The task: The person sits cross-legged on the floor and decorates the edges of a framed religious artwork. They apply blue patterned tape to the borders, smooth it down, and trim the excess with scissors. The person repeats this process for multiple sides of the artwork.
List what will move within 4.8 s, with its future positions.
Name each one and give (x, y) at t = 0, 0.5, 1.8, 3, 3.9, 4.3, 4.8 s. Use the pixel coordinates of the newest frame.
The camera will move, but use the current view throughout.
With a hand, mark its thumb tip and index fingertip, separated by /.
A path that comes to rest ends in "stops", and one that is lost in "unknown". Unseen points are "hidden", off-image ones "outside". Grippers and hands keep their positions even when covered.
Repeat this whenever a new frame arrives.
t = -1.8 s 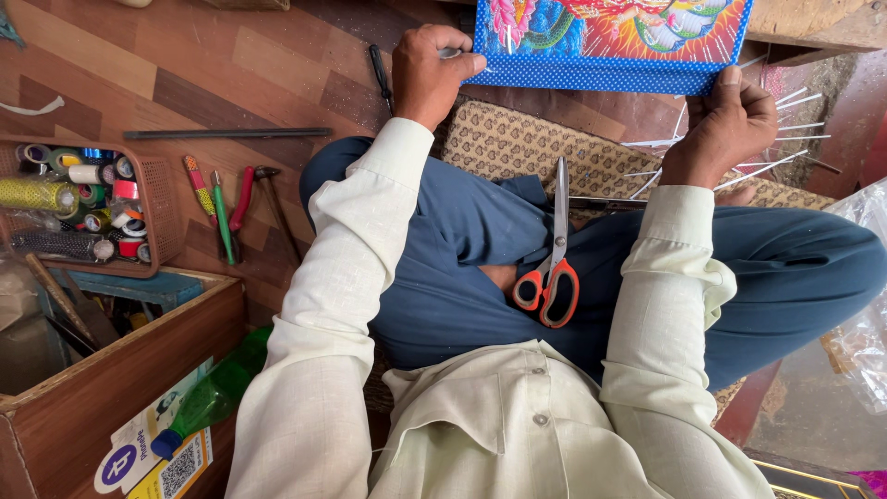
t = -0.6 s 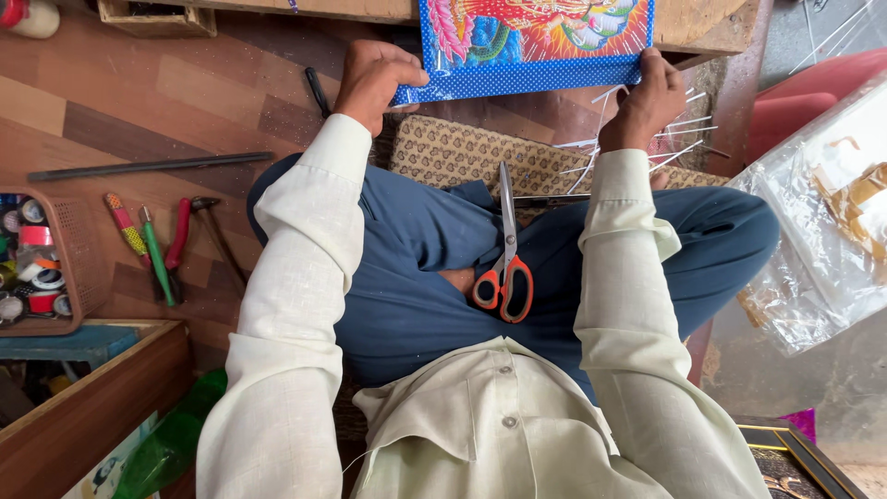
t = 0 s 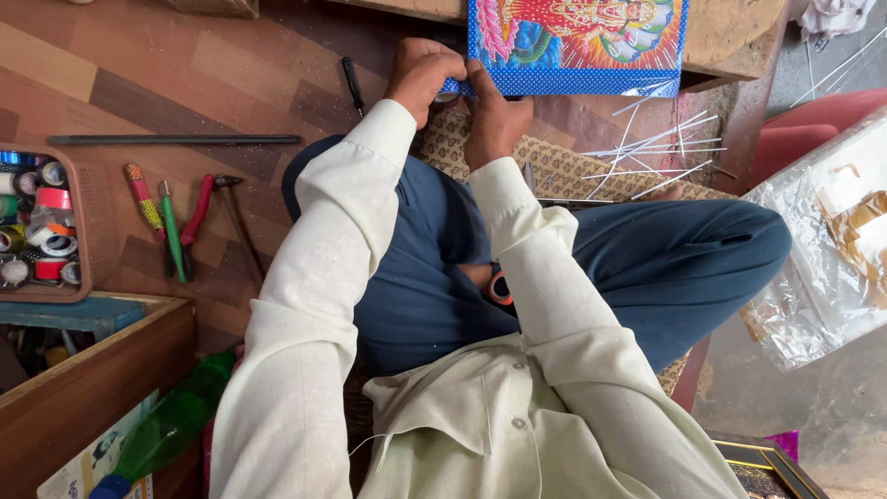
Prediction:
religious picture with blue border: (577, 21) (596, 31) (607, 33) (611, 25) (664, 25) (540, 48) (545, 98)
orange-handled scissors: (499, 274) (523, 250) (514, 166) (514, 252) stops
blue dotted tape roll: (445, 91) (470, 105) (478, 114) hidden outside stops
left hand: (469, 62)/(470, 63) (491, 80)/(489, 81) (491, 92)/(494, 95) outside (478, 2)/outside (516, 57)/outside (491, 68)/(469, 24)
right hand: (477, 45)/(505, 41) (505, 287)/(528, 275) (504, 196)/(497, 184) (579, 141)/(580, 124) (631, 108)/(644, 90) (629, 139)/(638, 110) (613, 106)/(601, 82)

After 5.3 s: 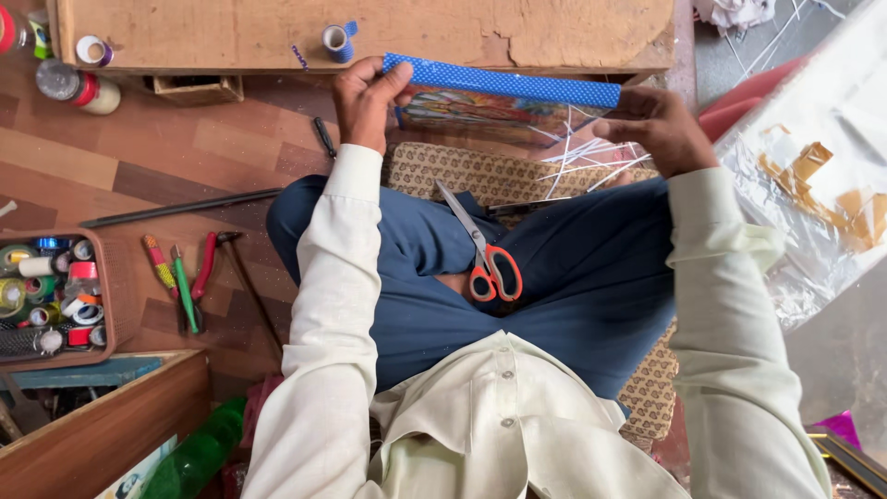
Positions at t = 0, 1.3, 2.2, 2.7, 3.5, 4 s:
religious picture with blue border: (496, 108) (482, 109) (493, 104) (511, 108) (525, 107) (499, 89)
left hand: (405, 65)/(410, 70) (413, 58)/(408, 85) (400, 55)/(409, 44) (489, 88)/(506, 78) (472, 78)/(470, 78) (426, 52)/(417, 33)
right hand: (596, 129)/(600, 105) (515, 85)/(532, 59) (509, 70)/(529, 77) (516, 57)/(525, 59) (598, 100)/(603, 92) (598, 82)/(599, 73)

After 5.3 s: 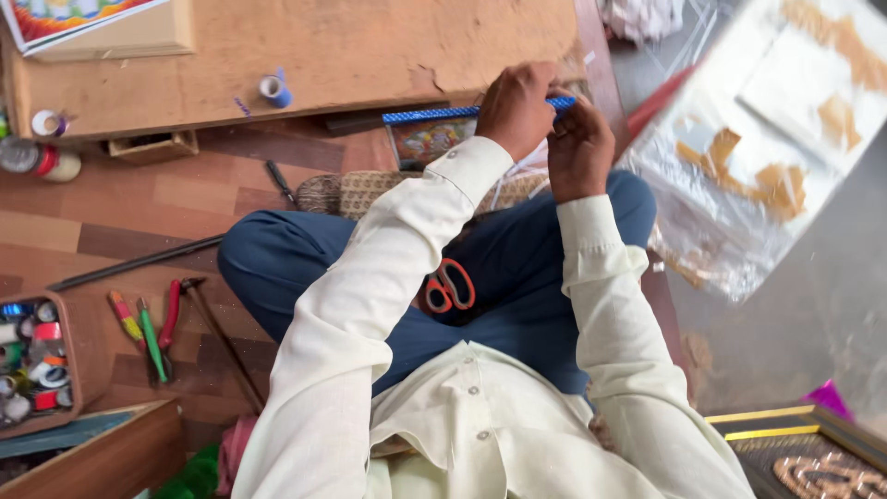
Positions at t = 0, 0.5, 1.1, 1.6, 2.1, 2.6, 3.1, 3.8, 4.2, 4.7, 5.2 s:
religious picture with blue border: (464, 136) (469, 139) (468, 135) (467, 131) (477, 137) (472, 137) (484, 59) (425, 86) (404, 64) (399, 50) (404, 52)
left hand: (547, 98)/(548, 86) (571, 93)/(562, 96) (555, 72)/(553, 77) (556, 105)/(560, 90) (551, 112)/(566, 64) (579, 113)/(564, 110) outside (360, 114)/(354, 109) (350, 110)/(363, 116) (320, 94)/(318, 102) (298, 75)/(283, 64)
right hand: (585, 94)/(561, 86) (586, 113)/(574, 107) (584, 106)/(570, 100) (580, 105)/(575, 96) (613, 117)/(637, 93) (607, 118)/(608, 112) (592, 106)/(564, 105) (515, 75)/(501, 98) (481, 78)/(471, 91) (490, 74)/(471, 72) (485, 69)/(474, 74)

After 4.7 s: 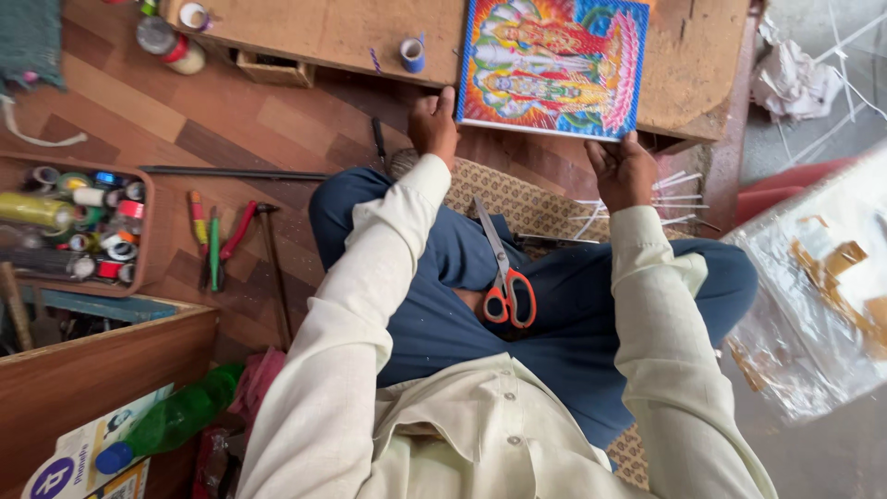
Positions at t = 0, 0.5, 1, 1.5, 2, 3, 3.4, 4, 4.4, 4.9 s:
religious picture with blue border: (552, 65) (558, 70) (558, 70) (558, 70) (558, 70) (559, 70) (559, 74) (559, 80) stops
blue dotted tape roll: (412, 55) (424, 54) (537, 172) (532, 169) (431, 135) (441, 119) stops
left hand: (454, 82)/(447, 88) (443, 58)/(434, 43) (533, 179)/(534, 170) (544, 182)/(533, 175) (465, 138)/(431, 138) (469, 112)/(461, 108) stops
right hand: (633, 117)/(613, 109) (631, 112)/(617, 112) (577, 161)/(558, 163) (554, 164)/(553, 166) (645, 118)/(640, 127) (643, 116)/(638, 125) (642, 116)/(644, 129) (643, 118)/(647, 113) stops

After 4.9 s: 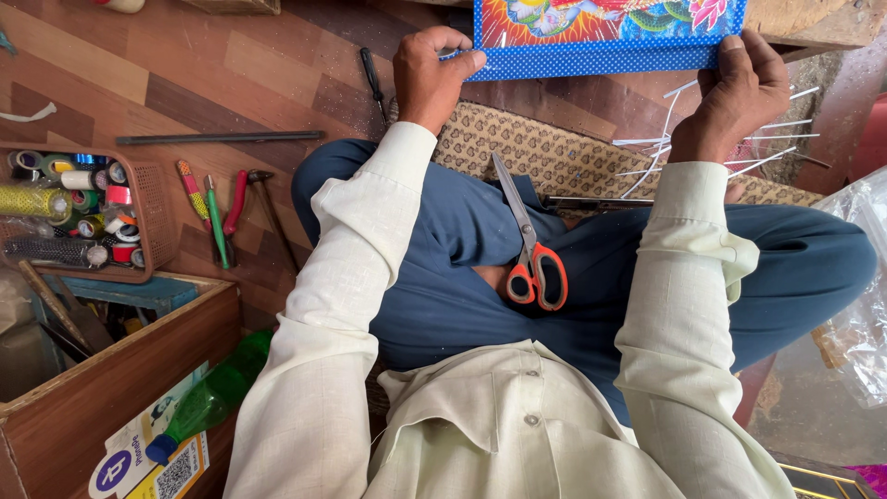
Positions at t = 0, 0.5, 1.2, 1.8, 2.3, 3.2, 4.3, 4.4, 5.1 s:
religious picture with blue border: (608, 14) (610, 13) (595, 1) outside outside outside outside outside outside
orange-handled scissors: (528, 240) (528, 240) (528, 240) (526, 240) (518, 238) (518, 144) (521, 195) stops
blue dotted tape roll: (452, 58) (455, 80) (463, 80) (487, 75) (475, 84) (488, 77) outside outside outside
left hand: (481, 53)/(469, 47) (481, 51)/(473, 53) (474, 53)/(477, 54) (493, 51)/(495, 56) (490, 61)/(488, 66) (485, 61)/(492, 56) outside outside (544, 76)/(548, 65)
right hand: (737, 36)/(746, 24) (733, 30)/(743, 32) (522, 33)/(569, 25) (508, 281)/(517, 263) (510, 284)/(525, 249) (494, 179)/(493, 160) (510, 91)/(521, 71) (493, 49)/(510, 36) (666, 29)/(658, 16)

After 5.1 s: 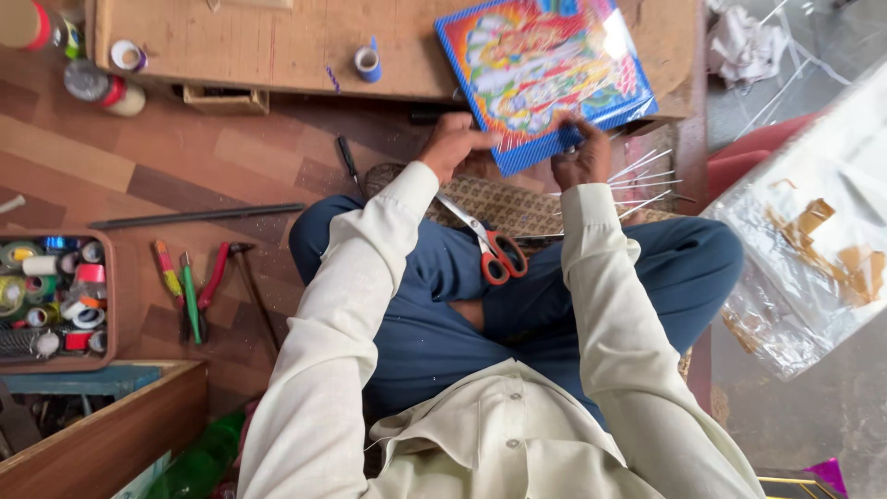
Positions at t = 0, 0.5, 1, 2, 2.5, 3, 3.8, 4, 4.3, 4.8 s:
religious picture with blue border: (545, 72) (573, 76) (519, 156) (552, 157) (559, 156) (549, 159) (547, 153) (558, 159) stops
left hand: (498, 133)/(500, 128) (498, 115)/(459, 61) (465, 124)/(460, 117) (465, 119)/(464, 128) (476, 117)/(465, 136) (478, 115)/(474, 129) (486, 129)/(489, 119) (530, 158)/(546, 138) (523, 143)/(543, 124) (515, 146)/(545, 122)
right hand: (577, 96)/(568, 90) (632, 113)/(639, 91) (570, 156)/(571, 114) (657, 146)/(660, 158) (656, 147)/(677, 125) (555, 131)/(570, 135) (552, 122)/(566, 127) (548, 122)/(562, 128) (574, 131)/(581, 111) (676, 163)/(710, 129)

